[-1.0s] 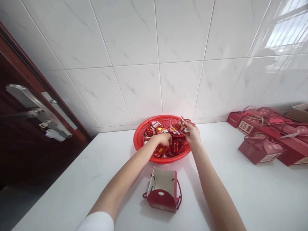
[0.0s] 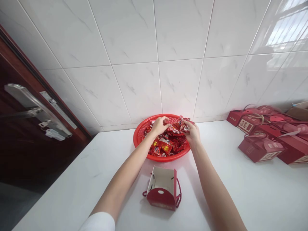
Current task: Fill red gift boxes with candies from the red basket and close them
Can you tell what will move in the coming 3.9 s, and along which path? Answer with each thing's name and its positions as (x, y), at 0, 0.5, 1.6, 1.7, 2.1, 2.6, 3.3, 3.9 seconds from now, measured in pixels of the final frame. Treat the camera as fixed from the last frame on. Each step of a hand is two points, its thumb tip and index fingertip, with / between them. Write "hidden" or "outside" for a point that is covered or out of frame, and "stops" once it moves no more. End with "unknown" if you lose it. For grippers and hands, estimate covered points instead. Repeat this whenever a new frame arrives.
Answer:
handful of red wrapped candies: (184, 124) (184, 125) (185, 124) (185, 124) (184, 125) (184, 125) (184, 126) (169, 139)
left hand: (171, 126)/(171, 123) (169, 157)/(172, 156) (161, 156)/(169, 148) (163, 154)/(168, 147) (165, 129)/(167, 126) (164, 144)/(171, 140) (168, 140)/(171, 143) (162, 144)/(163, 143)
right hand: (182, 121)/(186, 122) (182, 120)/(186, 122) (183, 121)/(186, 122) (183, 121)/(186, 122) (183, 121)/(186, 122) (182, 121)/(186, 121) (182, 121)/(186, 122) (165, 142)/(166, 137)

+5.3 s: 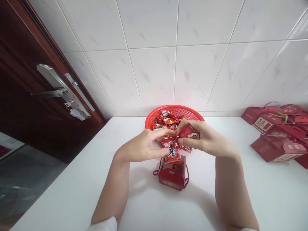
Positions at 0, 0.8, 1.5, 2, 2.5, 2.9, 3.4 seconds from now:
handful of red wrapped candies: (183, 137) (186, 132) (190, 130) (180, 130) (178, 131) (175, 131) (173, 128)
left hand: (170, 150)/(178, 137) (178, 139)/(179, 135) (170, 153)/(173, 156) (181, 138)/(182, 138) (178, 135)/(180, 137) (175, 133)/(177, 133) (171, 130)/(175, 125)
right hand: (177, 142)/(180, 139) (177, 135)/(179, 133) (181, 129)/(179, 129) (177, 123)/(170, 131) (172, 130)/(168, 131) (175, 136)/(176, 131) (176, 135)/(176, 136)

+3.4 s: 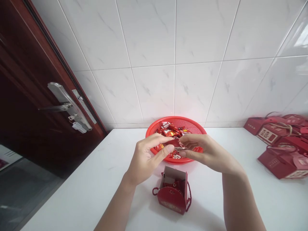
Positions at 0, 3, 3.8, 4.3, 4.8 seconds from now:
red gift box with cord handles: (173, 191) (175, 197) (169, 187) (165, 172) (163, 160)
handful of red wrapped candies: (174, 144) (174, 198) (167, 187) (165, 170) (166, 159)
right hand: (178, 151)/(178, 152) (186, 180)/(181, 192) (185, 180)/(186, 185) (181, 162)/(172, 167) (182, 147)/(174, 152)

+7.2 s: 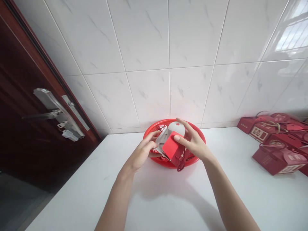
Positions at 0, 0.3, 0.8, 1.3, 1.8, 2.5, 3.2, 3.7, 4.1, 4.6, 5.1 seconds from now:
red gift box with cord handles: (171, 144) (173, 146) (173, 147) (171, 147) (170, 148) (173, 148) (172, 151) (172, 150) (166, 138) (171, 140) (169, 154)
left hand: (159, 143)/(163, 130) (163, 147)/(166, 135) (168, 143)/(166, 136) (170, 142)/(167, 133) (165, 135)/(164, 129) (175, 166)/(169, 129) (169, 149)/(168, 138) (178, 171)/(173, 134) (175, 148)/(160, 126) (166, 144)/(166, 135) (165, 163)/(165, 128)
right hand: (174, 134)/(175, 119) (170, 139)/(174, 127) (173, 140)/(170, 136) (172, 142)/(170, 136) (173, 139)/(171, 128) (177, 135)/(171, 131) (180, 138)/(169, 129) (180, 134)/(171, 132) (177, 140)/(171, 122) (175, 136)/(170, 124) (176, 145)/(169, 132)

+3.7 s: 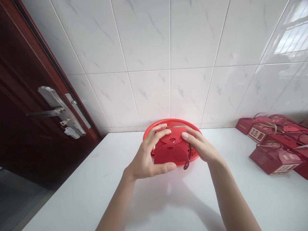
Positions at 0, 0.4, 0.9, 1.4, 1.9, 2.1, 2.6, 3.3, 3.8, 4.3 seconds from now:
red gift box with cord handles: (171, 147) (166, 136) (170, 138) (169, 151) (170, 147) (169, 147) (171, 149) (171, 150) (174, 154) (196, 206)
left hand: (177, 167)/(173, 132) (174, 146)/(160, 124) (166, 141)/(166, 133) (165, 159)/(165, 126) (176, 153)/(168, 126) (175, 153)/(167, 126) (178, 155)/(171, 128) (178, 154)/(170, 127) (180, 158)/(172, 128) (201, 195)/(204, 177)
right hand: (180, 132)/(171, 130) (176, 138)/(171, 121) (174, 134)/(170, 123) (176, 142)/(169, 130) (170, 137)/(169, 127) (170, 143)/(169, 126) (172, 144)/(170, 130) (170, 143)/(168, 130) (181, 142)/(172, 135) (200, 193)/(209, 190)

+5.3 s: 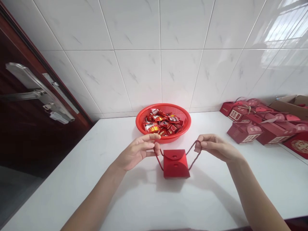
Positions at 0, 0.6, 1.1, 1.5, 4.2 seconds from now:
red gift box with cord handles: (176, 164) (178, 143) (177, 133) (180, 132) hidden
left hand: (156, 146)/(161, 140) (175, 118)/(177, 108) (172, 113)/(172, 107) (180, 140)/(171, 108) unknown
right hand: (199, 145)/(198, 148) (183, 117)/(174, 110) (188, 111)/(177, 105) (195, 108)/(185, 101) (210, 117)/(211, 115)

